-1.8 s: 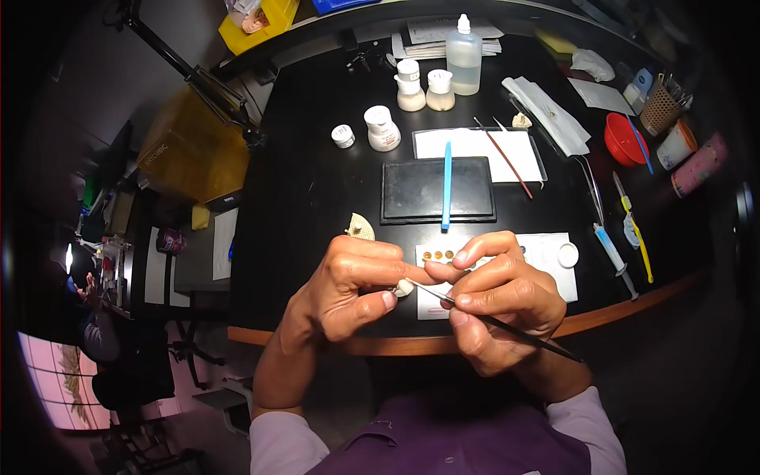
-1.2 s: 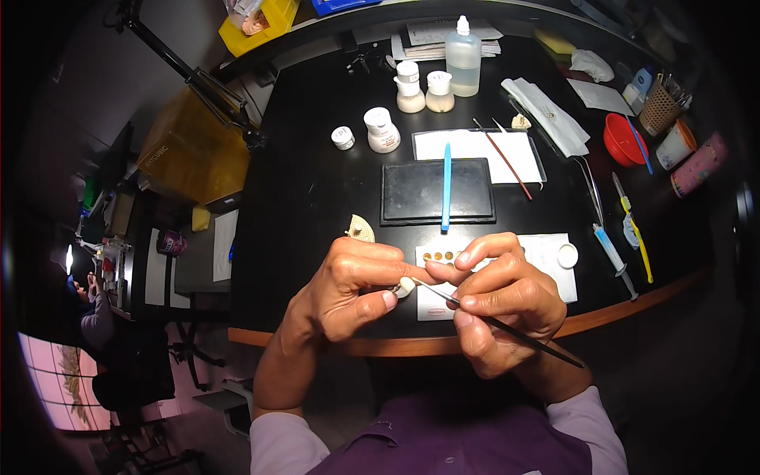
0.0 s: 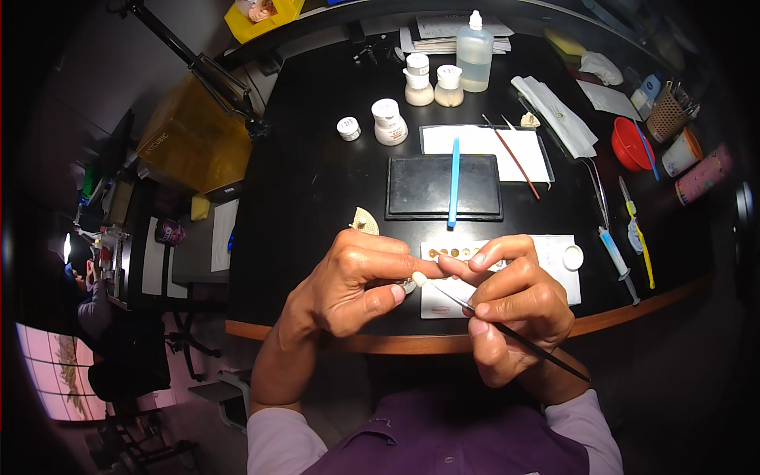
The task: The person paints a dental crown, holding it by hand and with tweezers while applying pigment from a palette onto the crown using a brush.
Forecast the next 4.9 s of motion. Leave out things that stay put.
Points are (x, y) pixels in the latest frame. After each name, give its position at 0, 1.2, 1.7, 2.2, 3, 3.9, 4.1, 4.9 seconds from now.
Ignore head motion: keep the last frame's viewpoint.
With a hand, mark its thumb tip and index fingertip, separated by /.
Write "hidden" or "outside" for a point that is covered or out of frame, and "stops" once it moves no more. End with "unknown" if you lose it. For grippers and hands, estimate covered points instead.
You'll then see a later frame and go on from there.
ivory dental crown: (419, 278) (419, 280) (420, 279) (418, 285) (419, 285) (424, 294) (424, 293) (419, 279)

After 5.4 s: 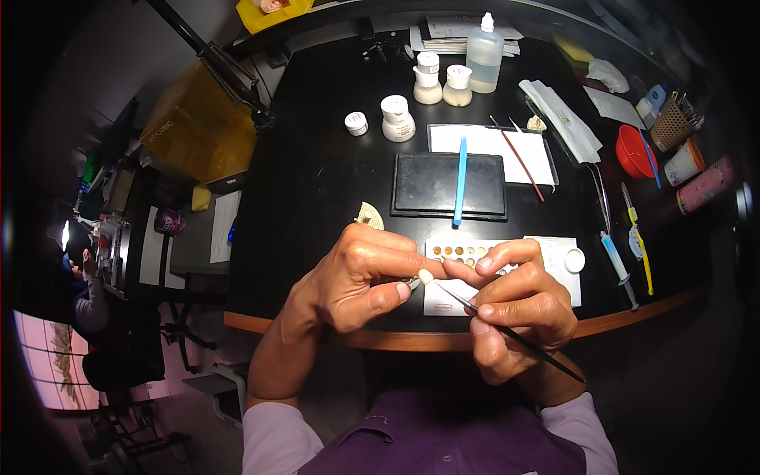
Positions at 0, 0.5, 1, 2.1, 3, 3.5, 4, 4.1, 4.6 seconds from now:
black-handled fine paintbrush: (508, 331) (508, 314) (520, 311) (508, 321) (506, 332) (504, 333) (504, 336) (504, 337) (505, 329)
ivory dental crown: (425, 275) (432, 279) (435, 290) (433, 290) (437, 283) (438, 280) (436, 279) (435, 278) (427, 277)
right hand: (470, 312)/(480, 312) (479, 304)/(488, 300) (482, 301)/(492, 296) (474, 309)/(480, 305) (470, 312)/(474, 305) (466, 309)/(473, 305) (468, 319)/(476, 314) (471, 319)/(478, 317) (462, 306)/(474, 306)

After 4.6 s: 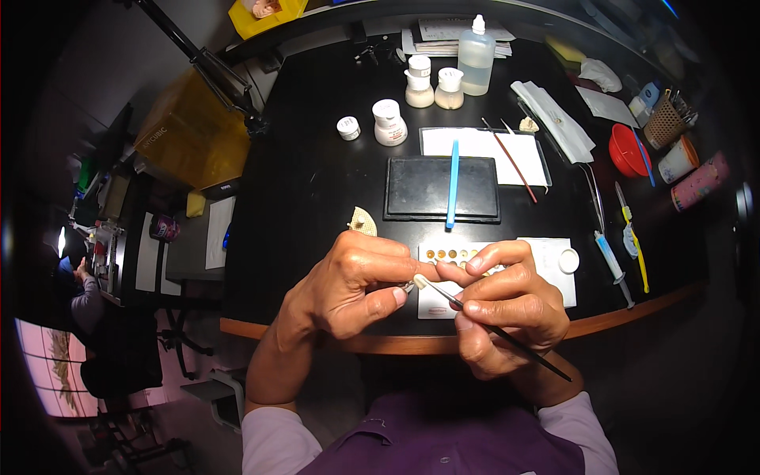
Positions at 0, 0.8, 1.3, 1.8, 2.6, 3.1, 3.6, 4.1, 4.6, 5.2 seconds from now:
black-handled fine paintbrush: (499, 331) (497, 334) (499, 339) (498, 334) (507, 321) (503, 328) (501, 344) (499, 347) (501, 347) (506, 343)
ivory dental crown: (420, 280) (420, 282) (420, 282) (419, 284) (413, 298) stops
right hand: (456, 309)/(468, 309) (456, 312)/(462, 311) (460, 319)/(468, 318) (457, 313)/(467, 313) (468, 311)/(480, 308) (476, 318)/(482, 317) (467, 321)/(467, 327) (466, 328)/(464, 331) (469, 328)/(470, 332) (472, 322)/(475, 325)

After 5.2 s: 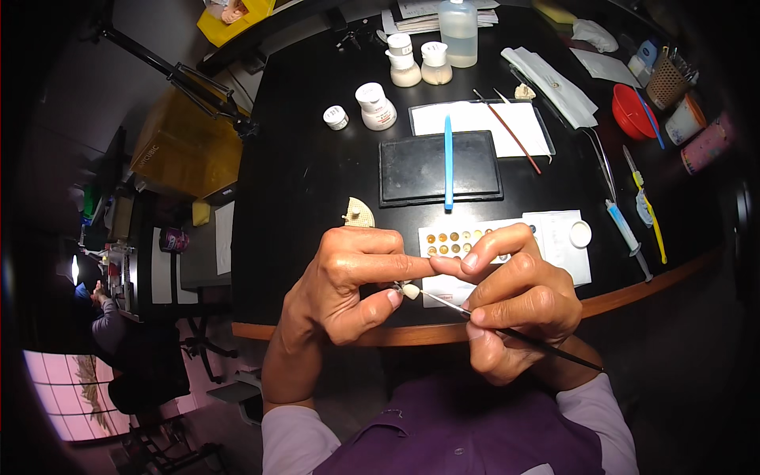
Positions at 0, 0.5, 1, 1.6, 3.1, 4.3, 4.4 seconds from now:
black-handled fine paintbrush: (512, 332) (516, 298) (516, 303) (551, 294) (591, 305) (480, 306) (480, 304)
ivory dental crown: (411, 290) (416, 304) (415, 303) (413, 302) (398, 273) (409, 275) (410, 276)
metal tweezers: (395, 285) (403, 290) (403, 289) (402, 288) (382, 263) (379, 275) (380, 275)
right hand: (475, 311)/(477, 316) (477, 299)/(486, 293) (478, 301)/(477, 303) (516, 293)/(521, 287) (560, 297)/(565, 293) (440, 294)/(427, 282) (439, 293)/(426, 280)

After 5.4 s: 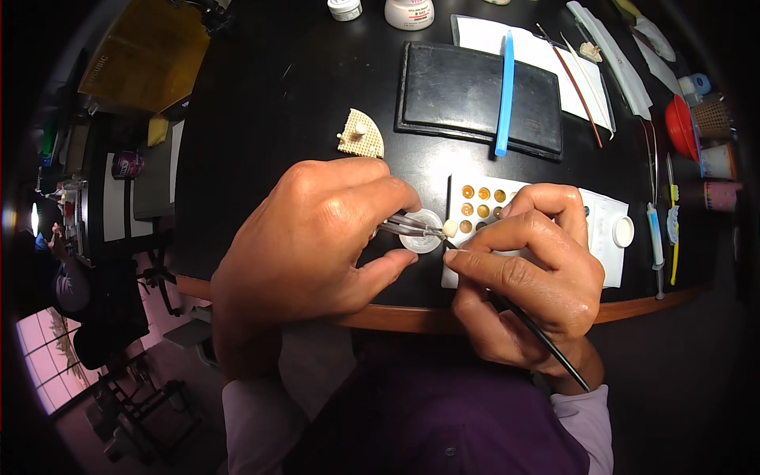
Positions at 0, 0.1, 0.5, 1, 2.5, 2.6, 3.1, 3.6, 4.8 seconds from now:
ivory dental crown: (450, 228) (451, 228) (453, 227) (454, 229) (455, 231) (455, 231) (455, 232) (458, 246) (454, 231)

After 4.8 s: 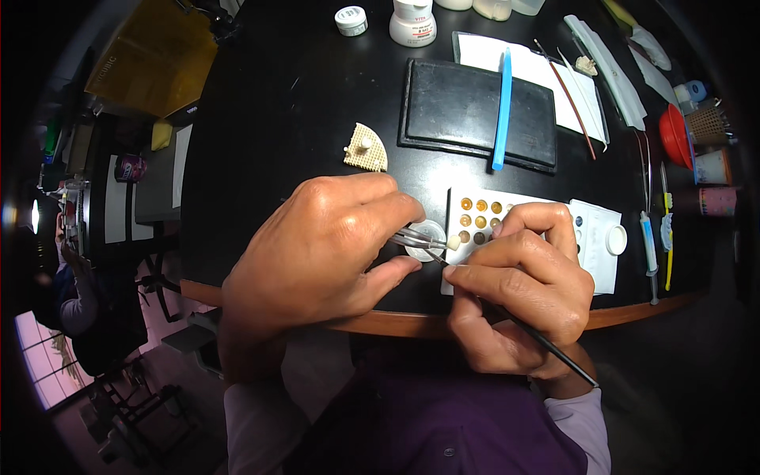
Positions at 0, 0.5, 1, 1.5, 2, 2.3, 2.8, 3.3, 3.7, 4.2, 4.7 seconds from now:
black-handled fine paintbrush: (513, 318) (592, 286) (566, 314) (529, 309) (530, 308) (520, 302) (510, 296) stops
ivory dental crown: (454, 242) (430, 222) (455, 218) (456, 210) (459, 199) (458, 192) stops
metal tweezers: (407, 237) (390, 219) (416, 207) (417, 204) (418, 200) (416, 203) stops
left hand: (407, 264)/(419, 221) (398, 244)/(417, 188) (402, 211)/(426, 185) (402, 213)/(422, 172) (401, 205)/(419, 171) (404, 210)/(419, 178) stops
right hand: (470, 292)/(460, 272) (552, 280)/(559, 254) (530, 294)/(552, 283) (503, 290)/(512, 275) (499, 293)/(519, 277) (485, 286)/(514, 281) (478, 286)/(501, 283) (478, 284)/(498, 284) (478, 288)/(500, 287) (478, 282)/(498, 279) (478, 288)/(498, 288)

